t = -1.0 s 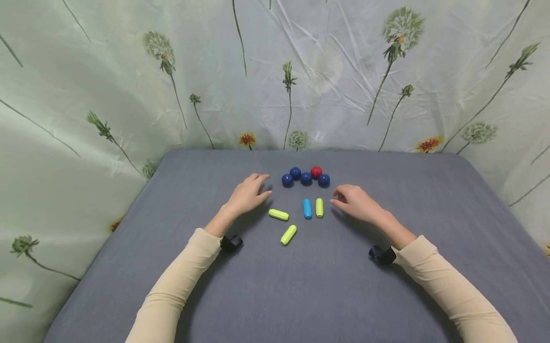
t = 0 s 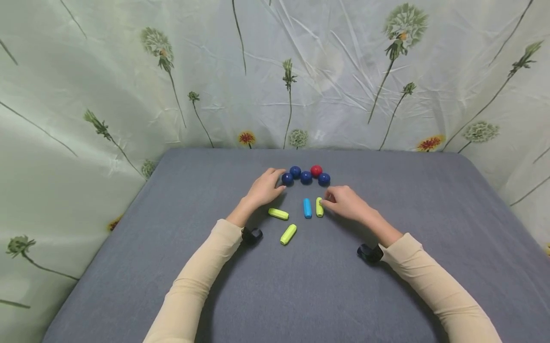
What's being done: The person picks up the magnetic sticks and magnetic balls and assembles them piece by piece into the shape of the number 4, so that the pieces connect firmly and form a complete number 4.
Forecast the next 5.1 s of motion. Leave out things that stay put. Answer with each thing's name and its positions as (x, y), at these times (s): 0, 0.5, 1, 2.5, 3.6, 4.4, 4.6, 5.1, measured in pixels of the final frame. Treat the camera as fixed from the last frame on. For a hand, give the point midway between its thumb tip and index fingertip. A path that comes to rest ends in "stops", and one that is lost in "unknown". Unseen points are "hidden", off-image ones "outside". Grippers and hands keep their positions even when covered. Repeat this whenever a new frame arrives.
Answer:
dark blue magnetic ball: (288, 179) (289, 179) (288, 184) (287, 188) (285, 190) stops
yellow magnetic stick: (320, 207) (319, 207) (320, 201) (304, 190) (299, 191) stops
left hand: (284, 179) (290, 179) (288, 184) (288, 188) stops
right hand: (322, 202) (320, 207) (321, 205) (300, 190) (298, 190) (318, 180) (323, 175) (321, 176)

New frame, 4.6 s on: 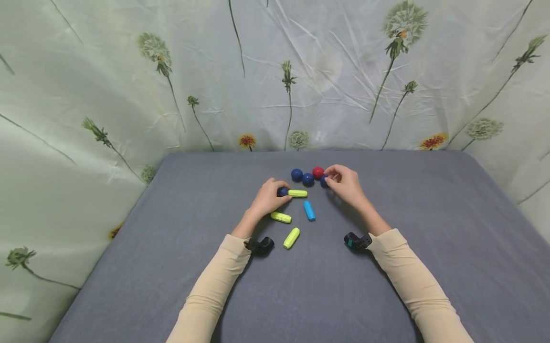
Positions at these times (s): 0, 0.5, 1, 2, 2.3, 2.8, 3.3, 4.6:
dark blue magnetic ball: (325, 181) (327, 180) (329, 181) (326, 185) (320, 188) (314, 190) (310, 191) (309, 192)
right hand: (324, 177) (323, 177) (327, 179) (325, 186) (319, 188) (313, 190) (309, 190) (310, 212)

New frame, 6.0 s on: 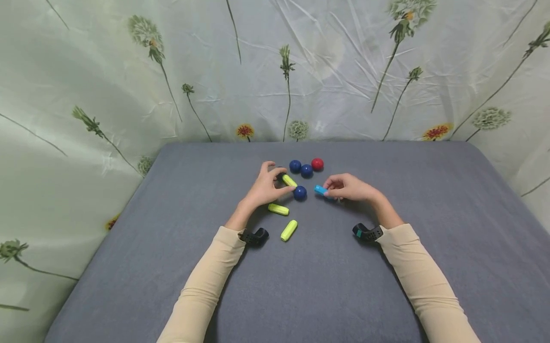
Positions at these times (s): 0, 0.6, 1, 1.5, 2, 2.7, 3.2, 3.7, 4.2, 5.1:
dark blue magnetic ball: (300, 192) (295, 195) (294, 196) (292, 198) (291, 197) (286, 198) (282, 194) stops
light blue magnetic stick: (322, 191) (321, 186) (317, 189) (310, 193) (308, 196) (302, 197) (298, 196) stops
left hand: (288, 179) (293, 190) (292, 191) (290, 192) (290, 192) (288, 194) (288, 196) stops
right hand: (323, 194) (320, 187) (315, 191) (309, 194) (306, 196) (302, 198) (301, 196) (301, 197) (302, 197) (304, 171)

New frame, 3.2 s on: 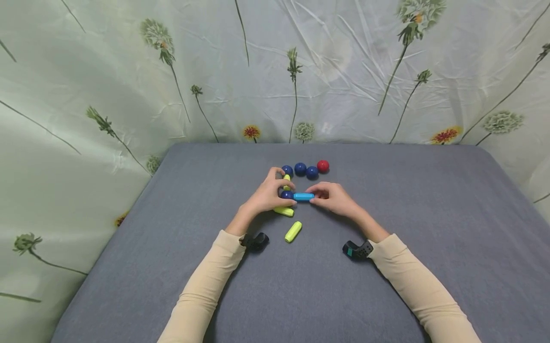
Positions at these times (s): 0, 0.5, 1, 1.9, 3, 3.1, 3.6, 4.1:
dark blue magnetic ball: (312, 173) (312, 173) (312, 173) (312, 175) (322, 191) (323, 192) (323, 196) (320, 198)
right hand: (307, 198) (306, 198) (308, 198) (310, 173) (317, 192) (318, 194) (318, 199) (316, 200)

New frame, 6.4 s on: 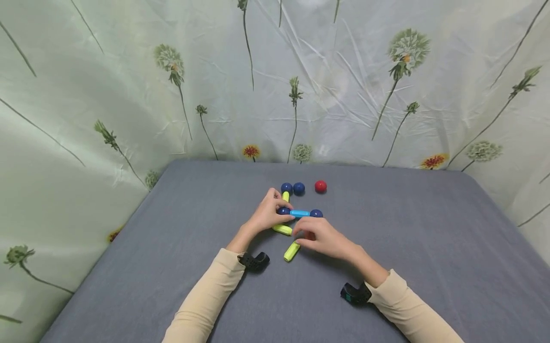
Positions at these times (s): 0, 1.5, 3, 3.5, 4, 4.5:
yellow magnetic stick: (283, 230) (289, 230) (302, 230) (305, 228) (314, 213) (323, 197)
right hand: (292, 242) (289, 231) (297, 233) (299, 230) (307, 212) (318, 196)

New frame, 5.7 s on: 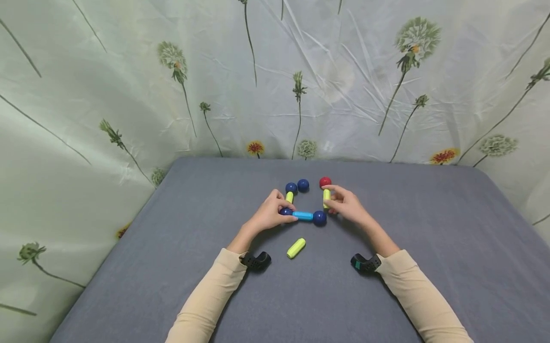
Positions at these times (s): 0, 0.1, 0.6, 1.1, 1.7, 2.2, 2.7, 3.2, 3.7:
left hand: (294, 216) (294, 217) (293, 218) (293, 218) (300, 215) (312, 217) stops
right hand: (322, 196) (321, 196) (317, 198) (316, 202) (317, 201) (318, 201) (320, 197) (322, 195) (332, 189)

